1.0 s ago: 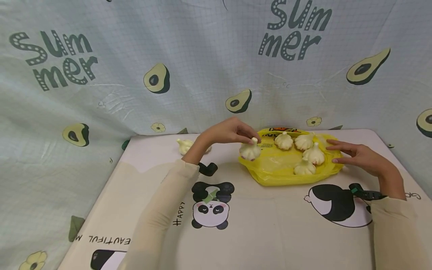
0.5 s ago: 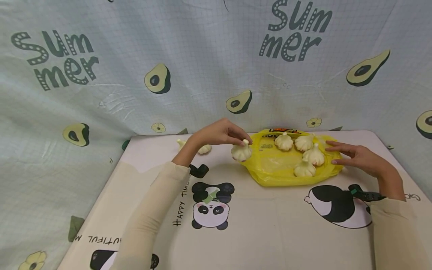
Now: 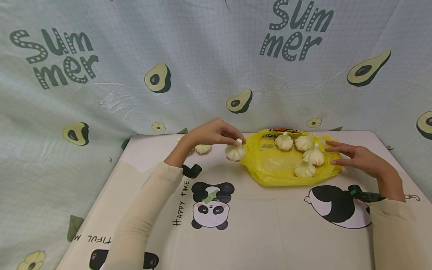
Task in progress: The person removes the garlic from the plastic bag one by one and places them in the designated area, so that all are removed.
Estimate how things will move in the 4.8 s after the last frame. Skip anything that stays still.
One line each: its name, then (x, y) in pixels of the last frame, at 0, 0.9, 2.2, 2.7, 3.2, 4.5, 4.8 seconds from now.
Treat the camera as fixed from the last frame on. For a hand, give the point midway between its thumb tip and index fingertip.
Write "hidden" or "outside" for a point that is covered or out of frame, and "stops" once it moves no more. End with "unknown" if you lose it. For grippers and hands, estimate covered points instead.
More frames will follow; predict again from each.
white garlic bulb: (235, 152) (225, 151) (218, 144) (219, 145) (218, 148) (219, 143) (216, 144)
left hand: (239, 145) (228, 144) (220, 137) (221, 138) (220, 140) (218, 136) (216, 136)

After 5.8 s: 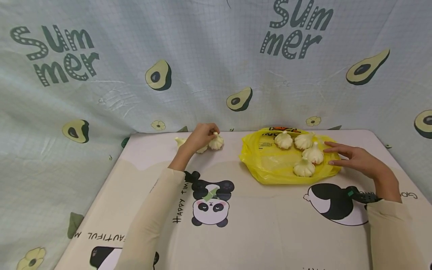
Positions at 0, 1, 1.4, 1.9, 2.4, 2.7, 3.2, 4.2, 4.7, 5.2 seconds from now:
left hand: (215, 135) (215, 139) (218, 139) (221, 139) (217, 137) (216, 137) (216, 137) (234, 134) (264, 144) (288, 151)

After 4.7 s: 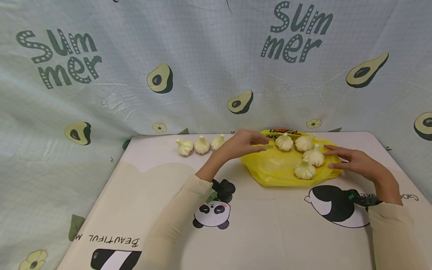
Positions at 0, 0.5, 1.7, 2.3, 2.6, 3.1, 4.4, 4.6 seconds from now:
white garlic bulb: (304, 171) (304, 171) (305, 171) (303, 171) (296, 166) (269, 162) (220, 163) (216, 164)
left hand: (265, 146) (288, 153) (304, 164) (304, 163) (300, 158) (276, 155) (225, 156) (219, 156)

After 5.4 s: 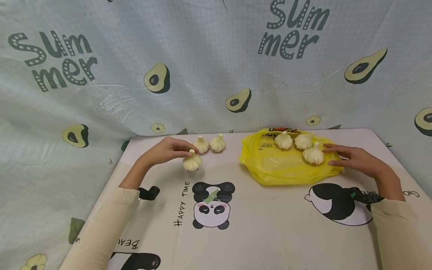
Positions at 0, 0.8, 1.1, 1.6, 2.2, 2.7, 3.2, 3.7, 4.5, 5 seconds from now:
white garlic bulb: (192, 162) (176, 161) (175, 161) (175, 162) (174, 161) (177, 160) (179, 162) (180, 162) stops
left hand: (192, 155) (176, 155) (175, 155) (174, 155) (172, 155) (173, 154) (175, 155) (175, 157) (172, 149) (181, 149)

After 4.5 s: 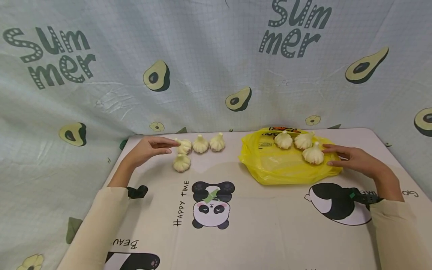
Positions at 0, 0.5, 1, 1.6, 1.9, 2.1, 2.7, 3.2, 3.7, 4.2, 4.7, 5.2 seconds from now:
white garlic bulb: (283, 140) (283, 140) (283, 140) (283, 140) (283, 140) (283, 140) (283, 140) (283, 140) (283, 140) (285, 142) (282, 137) (267, 136)
left hand: (172, 148) (180, 148) (193, 152) (210, 152) (219, 151) (227, 151) (258, 147) (280, 136) (284, 135) (284, 135) (281, 128) (268, 127)

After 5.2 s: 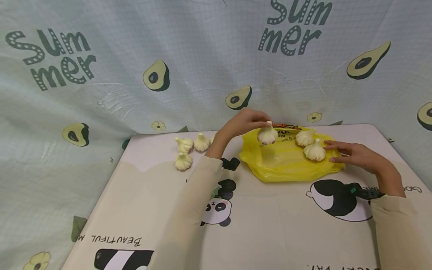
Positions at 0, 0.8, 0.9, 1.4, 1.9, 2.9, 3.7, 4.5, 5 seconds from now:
white garlic bulb: (267, 134) (239, 144) (237, 146) (227, 153) (218, 157) (207, 162) (200, 163) stops
left hand: (268, 125) (241, 135) (239, 136) (229, 144) (220, 148) (207, 154) (200, 154) stops

